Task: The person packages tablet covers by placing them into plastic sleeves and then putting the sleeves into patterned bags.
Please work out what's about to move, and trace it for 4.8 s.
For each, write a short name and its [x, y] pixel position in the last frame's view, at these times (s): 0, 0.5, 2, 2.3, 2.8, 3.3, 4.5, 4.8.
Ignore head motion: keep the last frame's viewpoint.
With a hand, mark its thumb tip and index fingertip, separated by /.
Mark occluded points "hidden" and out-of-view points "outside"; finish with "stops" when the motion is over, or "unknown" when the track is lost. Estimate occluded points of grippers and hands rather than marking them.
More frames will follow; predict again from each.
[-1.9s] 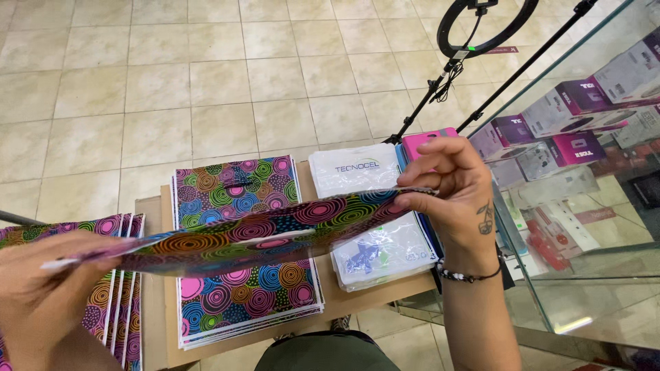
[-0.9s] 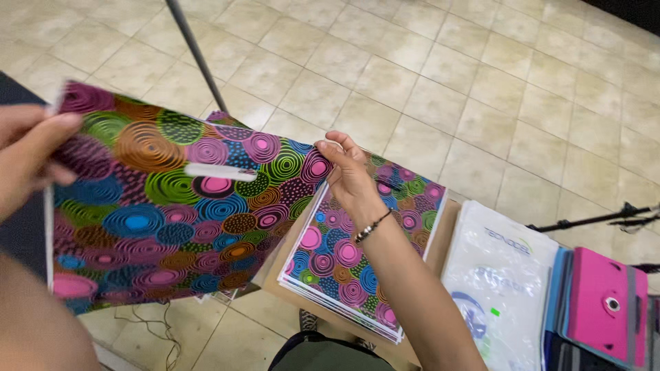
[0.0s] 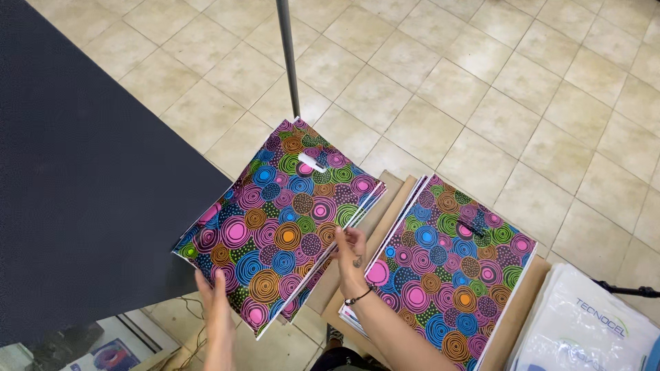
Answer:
colorful circle-patterned bag: [276, 225] [280, 223] [453, 247] stops
clear Tecnocel plastic sleeve: [590, 332] [590, 332] [590, 332] [590, 332] [590, 332] [590, 332] outside [560, 361]
left hand: [217, 268]/[194, 265] [247, 270]/[209, 273] outside/[512, 370] outside outside outside outside [461, 355]/[494, 357]
right hand: [335, 229]/[340, 236] [339, 236]/[330, 242] [580, 364]/[564, 360] outside outside outside outside outside

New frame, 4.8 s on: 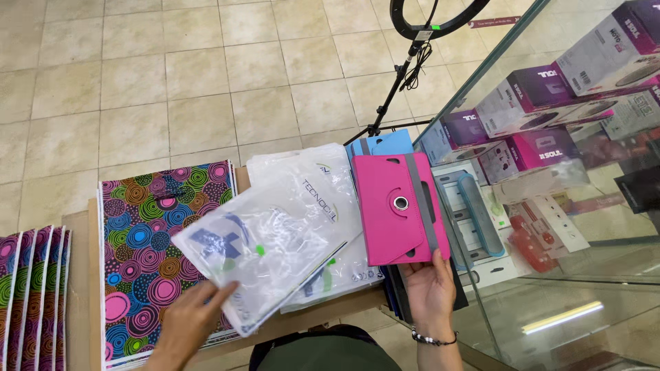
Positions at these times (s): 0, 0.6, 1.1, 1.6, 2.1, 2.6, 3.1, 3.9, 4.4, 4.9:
pink tablet cover: [399, 207] [401, 217] [405, 233] [381, 268] [375, 287] [371, 267] [319, 251] [312, 212] [309, 249] [303, 252]
clear Tecnocel plastic sleeve: [273, 239] [264, 232] [255, 233] [257, 228] [271, 215] [271, 236] [293, 213] [338, 233] [339, 257] [339, 231]
left hand: [220, 303]/[236, 281] [261, 250]/[270, 240] [319, 262]/[323, 248] [313, 271]/[307, 254] [303, 281]/[310, 255] [310, 294]/[329, 257] [323, 293]/[337, 260] [355, 325]/[370, 314] [282, 235]/[281, 217] [283, 269]/[276, 245]
right hand: [438, 251]/[434, 235] [442, 260]/[442, 246] [457, 270]/[450, 250] [451, 263]/[439, 250] [423, 251]/[417, 251] [423, 257]/[433, 252] [358, 273]/[352, 266] [355, 250]/[360, 260] [370, 267]/[369, 277] [436, 205]/[424, 179]

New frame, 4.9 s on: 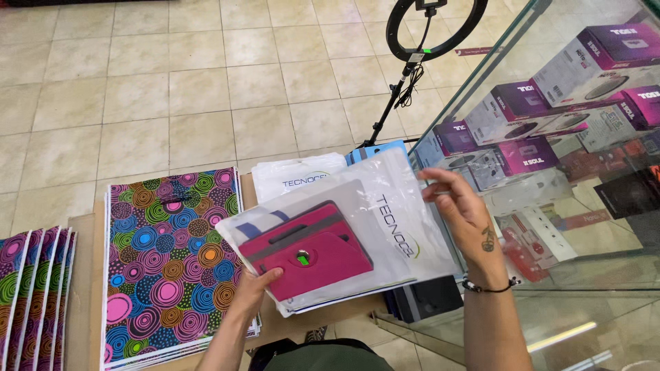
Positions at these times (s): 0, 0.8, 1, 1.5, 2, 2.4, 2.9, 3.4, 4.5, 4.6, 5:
pink tablet cover: [304, 253] [312, 252] [307, 250] hidden hidden hidden [302, 266] [308, 261] hidden hidden hidden
clear Tecnocel plastic sleeve: [338, 235] [312, 246] [310, 244] [324, 244] [318, 243] [318, 243] [317, 250] [313, 256] [315, 253] [317, 254] [319, 248]
left hand: [285, 269]/[278, 247] [269, 281]/[251, 231] [280, 256]/[274, 245] [280, 265]/[279, 258] [276, 259]/[272, 251] [277, 260]/[275, 253] [289, 262]/[280, 246] [296, 270]/[283, 248] [301, 261]/[301, 231] [301, 261]/[302, 230] [318, 261]/[307, 237]
right hand: [431, 198]/[419, 177] [314, 225]/[325, 232] [315, 232]/[319, 233] [313, 245]/[306, 256] [278, 248]/[287, 249] [291, 247]/[295, 248] [319, 241]/[291, 246] [315, 239]/[303, 235] [318, 250]/[314, 238] [321, 255]/[321, 238] [334, 237]/[329, 232]

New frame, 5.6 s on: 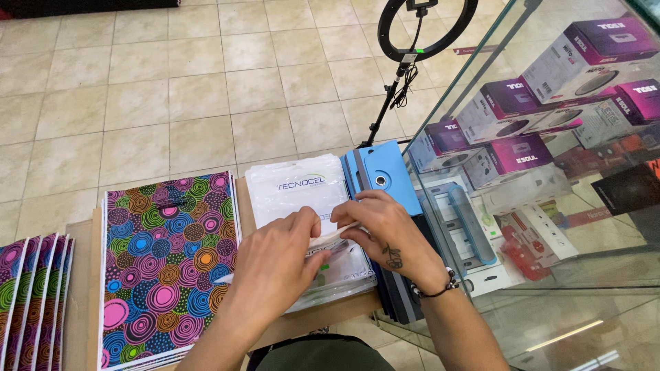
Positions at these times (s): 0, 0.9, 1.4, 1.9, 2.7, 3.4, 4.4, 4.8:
pink tablet cover: hidden hidden hidden hidden [306, 261] [309, 246] [297, 278] [338, 243]
clear Tecnocel plastic sleeve: [315, 245] [284, 260] [287, 258] [286, 255] [305, 256] [303, 229] [301, 255] [339, 207]
left hand: [318, 251]/[311, 235] [342, 235]/[339, 232] [350, 234]/[347, 223] [344, 235]/[347, 216] [250, 275]/[252, 255] [267, 259]/[273, 256] [279, 255]/[242, 277] [203, 243]/[204, 228]
right hand: [339, 230]/[336, 223] [352, 232]/[348, 206] [357, 224]/[359, 205] [357, 225]/[363, 192] [344, 252]/[338, 230] [341, 243]/[335, 229] [336, 252]/[319, 237] [368, 229]/[368, 213]

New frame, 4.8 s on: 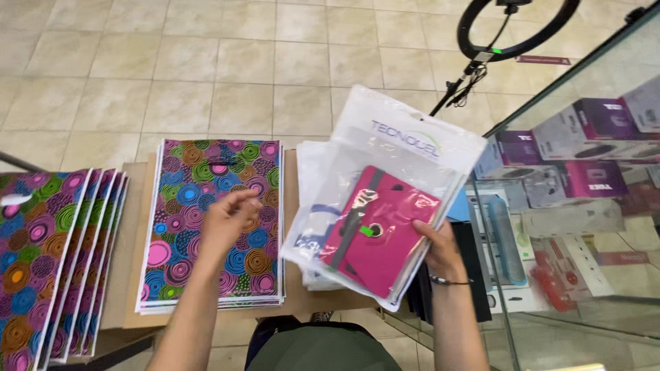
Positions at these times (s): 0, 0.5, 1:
pink tablet cover: [377, 231] [421, 231] [431, 217]
clear Tecnocel plastic sleeve: [386, 196] [448, 192] [455, 181]
colorful circle-patterned bag: [217, 220] [217, 220] [236, 215]
left hand: [256, 205]/[257, 190] [265, 242]/[258, 232] [220, 272]/[251, 253]
right hand: [412, 224]/[414, 208] [456, 239]/[466, 222] [466, 235]/[489, 211]

